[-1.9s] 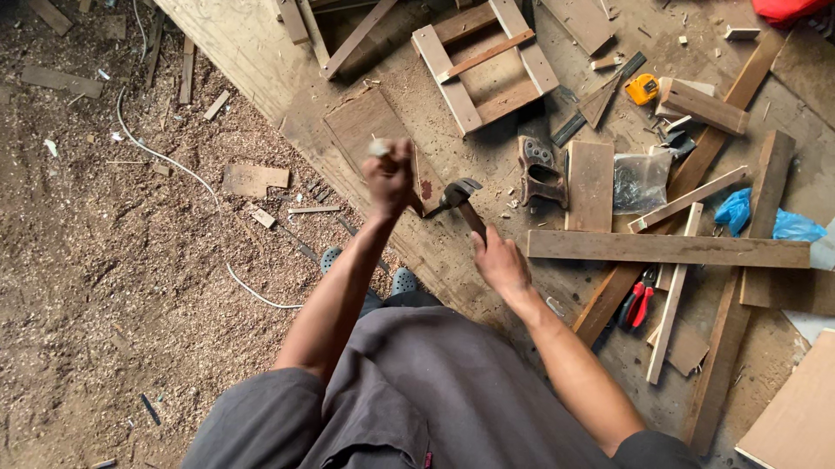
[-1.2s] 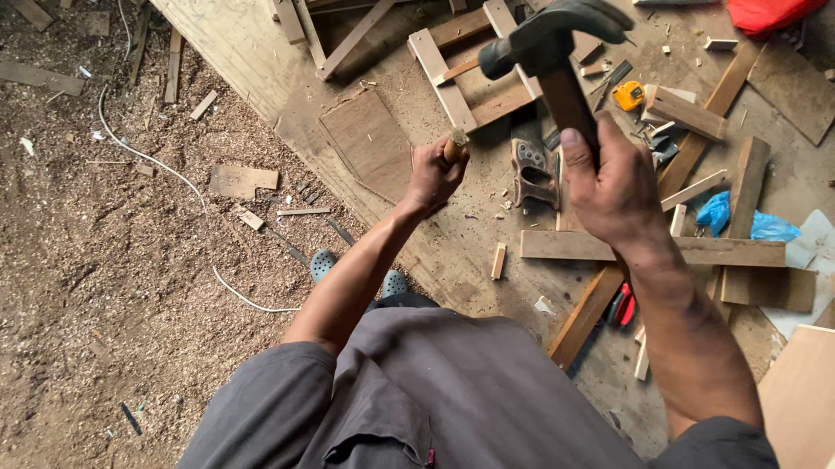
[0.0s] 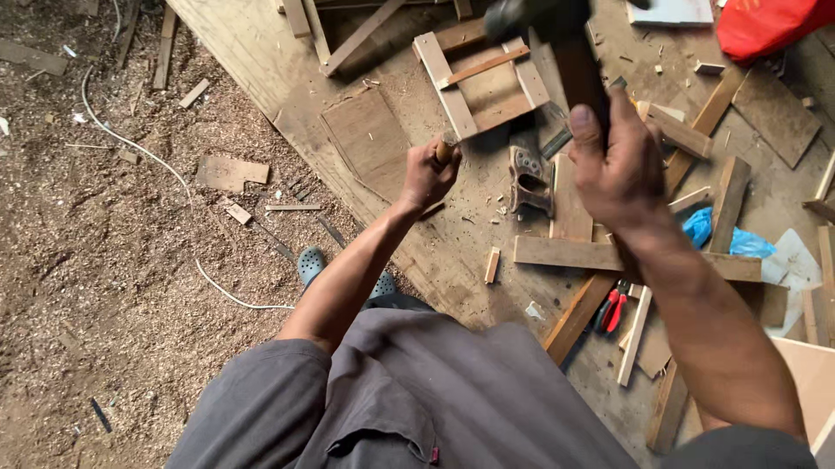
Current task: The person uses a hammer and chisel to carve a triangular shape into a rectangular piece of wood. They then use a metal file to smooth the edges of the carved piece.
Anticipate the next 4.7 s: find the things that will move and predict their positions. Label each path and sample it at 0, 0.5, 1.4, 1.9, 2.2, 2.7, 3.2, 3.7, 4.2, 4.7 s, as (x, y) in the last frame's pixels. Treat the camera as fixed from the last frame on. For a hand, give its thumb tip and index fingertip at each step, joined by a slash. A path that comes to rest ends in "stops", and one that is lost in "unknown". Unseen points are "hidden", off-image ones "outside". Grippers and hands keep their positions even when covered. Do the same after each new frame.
claw hammer with wooden handle: (574, 65) (496, 140) (463, 208) (464, 212) (465, 210) (465, 213) (464, 211) (466, 212) (464, 209) (538, 152)
wood-handled chisel: (442, 152) (446, 155) (422, 160) (372, 176) (359, 180) (357, 187) (371, 198) (381, 194) (405, 183) (455, 174)
left hand: (462, 149)/(449, 158) (461, 154)/(449, 172) (444, 149)/(434, 171) (361, 141)/(359, 155) (335, 146)/(334, 159) (329, 156)/(334, 166) (341, 163)/(357, 192) (367, 160)/(380, 182) (425, 167)/(423, 189) (476, 171)/(457, 187)
right hand: (565, 123)/(569, 131) (525, 144)/(535, 150) (474, 233)/(486, 229) (473, 234)/(481, 232) (473, 234)/(476, 236) (473, 236)/(477, 238) (472, 235)/(479, 232) (472, 234)/(477, 234) (471, 231)/(472, 237) (559, 187)/(565, 177)

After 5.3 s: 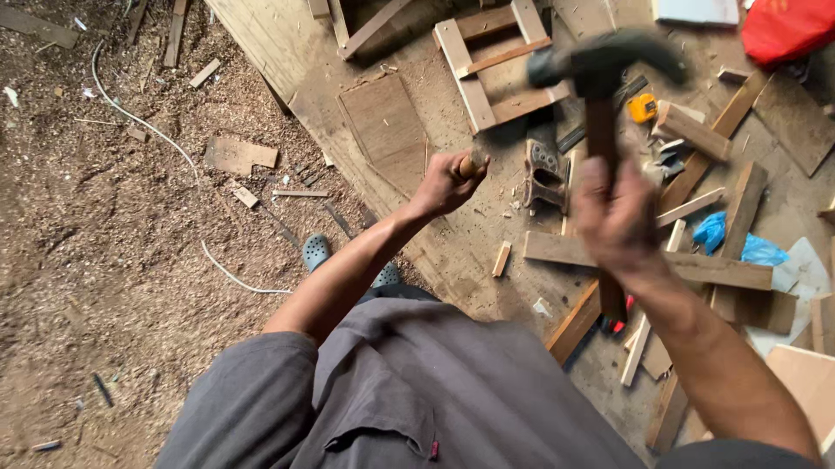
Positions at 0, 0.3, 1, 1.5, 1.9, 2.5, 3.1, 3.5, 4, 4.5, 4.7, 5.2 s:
claw hammer with wooden handle: (600, 117) (581, 114) (527, 168) (472, 219) (473, 220) (472, 219) (471, 219) (495, 199) (540, 148) (594, 117) (499, 160) (468, 216)
wood-handled chisel: (467, 167) (465, 168) (443, 168) (390, 188) (365, 192) (383, 184) (393, 163) (436, 163) (448, 159) (448, 153) (437, 151) (421, 161)
left hand: (487, 169)/(481, 176) (484, 169)/(470, 181) (463, 163)/(449, 184) (395, 161)/(389, 177) (342, 167)/(347, 177) (358, 151)/(366, 166) (384, 130)/(385, 145) (460, 153)/(446, 174) (464, 164)/(446, 169) (460, 162)/(447, 164) (459, 158)/(438, 161) (456, 162)/(444, 153)
right hand: (574, 165)/(579, 164) (573, 172)/(581, 172) (529, 206)/(537, 206) (478, 242)/(488, 245) (480, 242)/(487, 242) (478, 243)/(483, 246) (479, 244)/(481, 244) (499, 224)/(499, 231) (553, 181)/(565, 182) (568, 175)/(574, 186) (511, 204)/(530, 195) (482, 244)/(483, 228)

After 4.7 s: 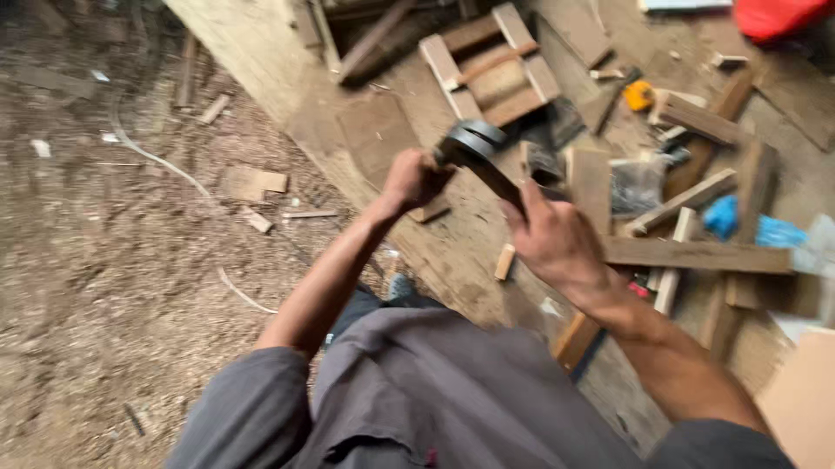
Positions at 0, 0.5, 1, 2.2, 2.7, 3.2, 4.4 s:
claw hammer with wooden handle: (485, 165) (470, 223) (468, 228) (471, 222) (526, 98) (508, 55) (463, 225)
wood-handled chisel: (432, 163) (416, 174) (379, 178) (405, 147) (432, 142) (433, 140) (412, 147)
left hand: (454, 167)/(433, 172) (447, 171)/(436, 164) (334, 145)/(341, 166) (394, 100)/(400, 118) (457, 121)/(442, 145) (457, 123)/(442, 142) (428, 120)/(420, 148)
right hand: (500, 208)/(520, 197) (485, 250)/(484, 234) (474, 252)/(483, 252) (476, 244)/(485, 243) (540, 135)/(549, 151) (530, 93)/(538, 102) (476, 246)/(482, 249)

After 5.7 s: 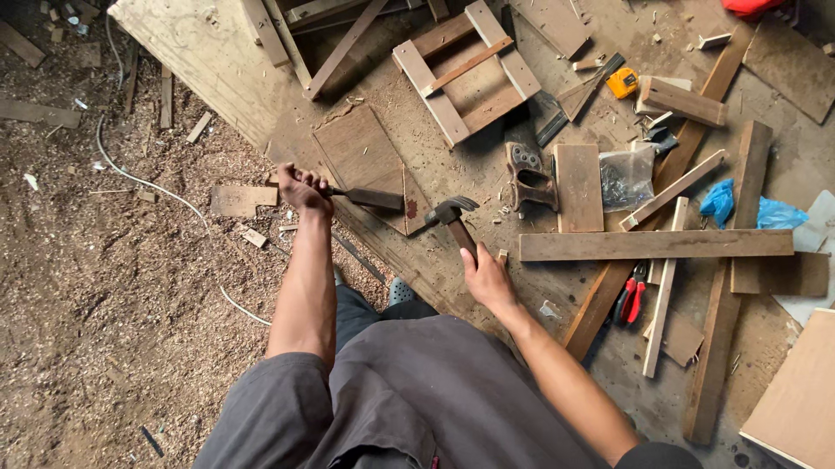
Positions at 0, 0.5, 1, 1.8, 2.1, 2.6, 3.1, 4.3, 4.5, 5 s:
claw hammer with wooden handle: (457, 227) (464, 231) (495, 251) (513, 257) stops
wood-handled chisel: (342, 193) (379, 152) (507, 135) (516, 155) stops
thin plywood board with angled corners: (369, 163) (369, 163) (369, 163) (374, 168) (389, 168) (418, 101) (406, 106) (399, 87) stops
left hand: (286, 163)/(296, 181) (369, 126)/(372, 146) (465, 131)/(481, 142) (378, 237)/(419, 176) (381, 230)/(421, 162) (420, 154)/(429, 157) (418, 160)/(425, 156) (425, 177)/(425, 167) (422, 179)/(419, 171) (417, 174)/(417, 166)
right hand: (465, 251)/(471, 253) (464, 252)/(469, 261) (476, 272)/(488, 285) (424, 211)/(438, 203) (442, 188)/(439, 216) (468, 155)/(456, 183) (468, 150)/(459, 188) (442, 183)/(449, 181) (441, 187)/(449, 186) (435, 179)/(445, 182)

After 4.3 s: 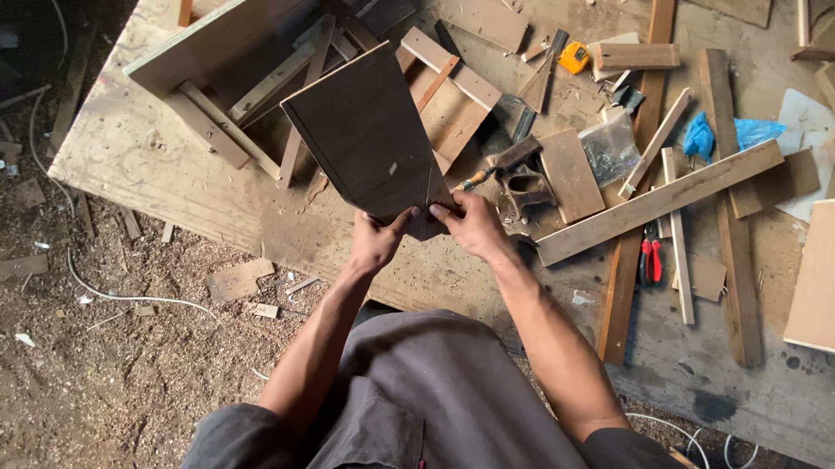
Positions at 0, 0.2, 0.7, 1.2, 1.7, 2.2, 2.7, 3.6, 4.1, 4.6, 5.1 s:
wood-handled chisel: (493, 165) (493, 165) (493, 165) (493, 165) (493, 165) (493, 165) (493, 165) (493, 165) (506, 137) (522, 181) (468, 186)
thin plywood board with angled corners: (369, 141) (371, 137) (365, 138) (363, 140) (401, 175) (360, 138) (411, 189) (406, 206) (410, 204) (382, 236) (379, 233)
triangular plywood offcut: hidden hidden hidden hidden (467, 184) (484, 187) (511, 171) stops
left hand: (418, 209)/(414, 199) (416, 212)/(410, 204) (410, 209)/(407, 201) (408, 208)/(402, 203) (403, 196)/(388, 171) (410, 209)/(408, 204) (424, 236)/(425, 231) (395, 251)/(386, 270) (415, 214)/(372, 167) (362, 231)/(326, 231) (358, 231)/(345, 223)
right hand: (435, 207)/(440, 203) (435, 212)/(441, 207) (428, 207)/(437, 205) (424, 205)/(435, 205) (460, 204)/(457, 196) (479, 190)/(489, 187) (437, 228)/(434, 223) (475, 187)/(473, 198) (462, 183)/(459, 174) (488, 191)/(492, 184) (452, 154)/(455, 182)

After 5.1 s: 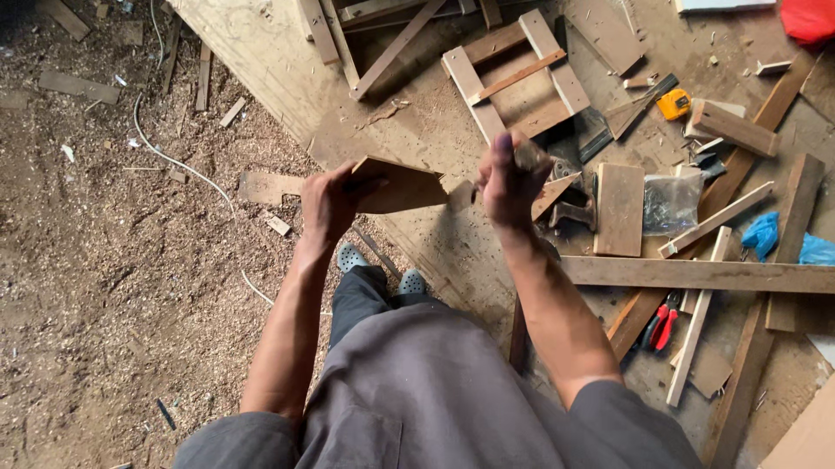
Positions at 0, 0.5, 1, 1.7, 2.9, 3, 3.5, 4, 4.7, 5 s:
wood-handled chisel: (498, 173) (449, 155) (483, 143) (496, 130) (536, 115) (531, 120) (557, 88) (542, 109) (544, 114) (514, 135)
thin plywood board with angled corners: (394, 188) (393, 199) (406, 200) (413, 197) (412, 183) (412, 191) (411, 192) (415, 190) (419, 192) (418, 196)
left hand: (379, 180)/(371, 168) (386, 197)/(365, 195) (399, 204)/(366, 208) (405, 205)/(375, 210) (403, 203)/(374, 210) (402, 203)/(376, 208) (401, 205)/(377, 210) stops
right hand: (500, 143)/(491, 174) (476, 107)/(466, 147) (484, 115)/(505, 113) (473, 117)/(479, 128) (497, 126)/(498, 145) (489, 126)/(503, 135) (506, 119)/(487, 149) (486, 128)/(477, 138) (482, 132)/(476, 155) (470, 144)/(469, 148)

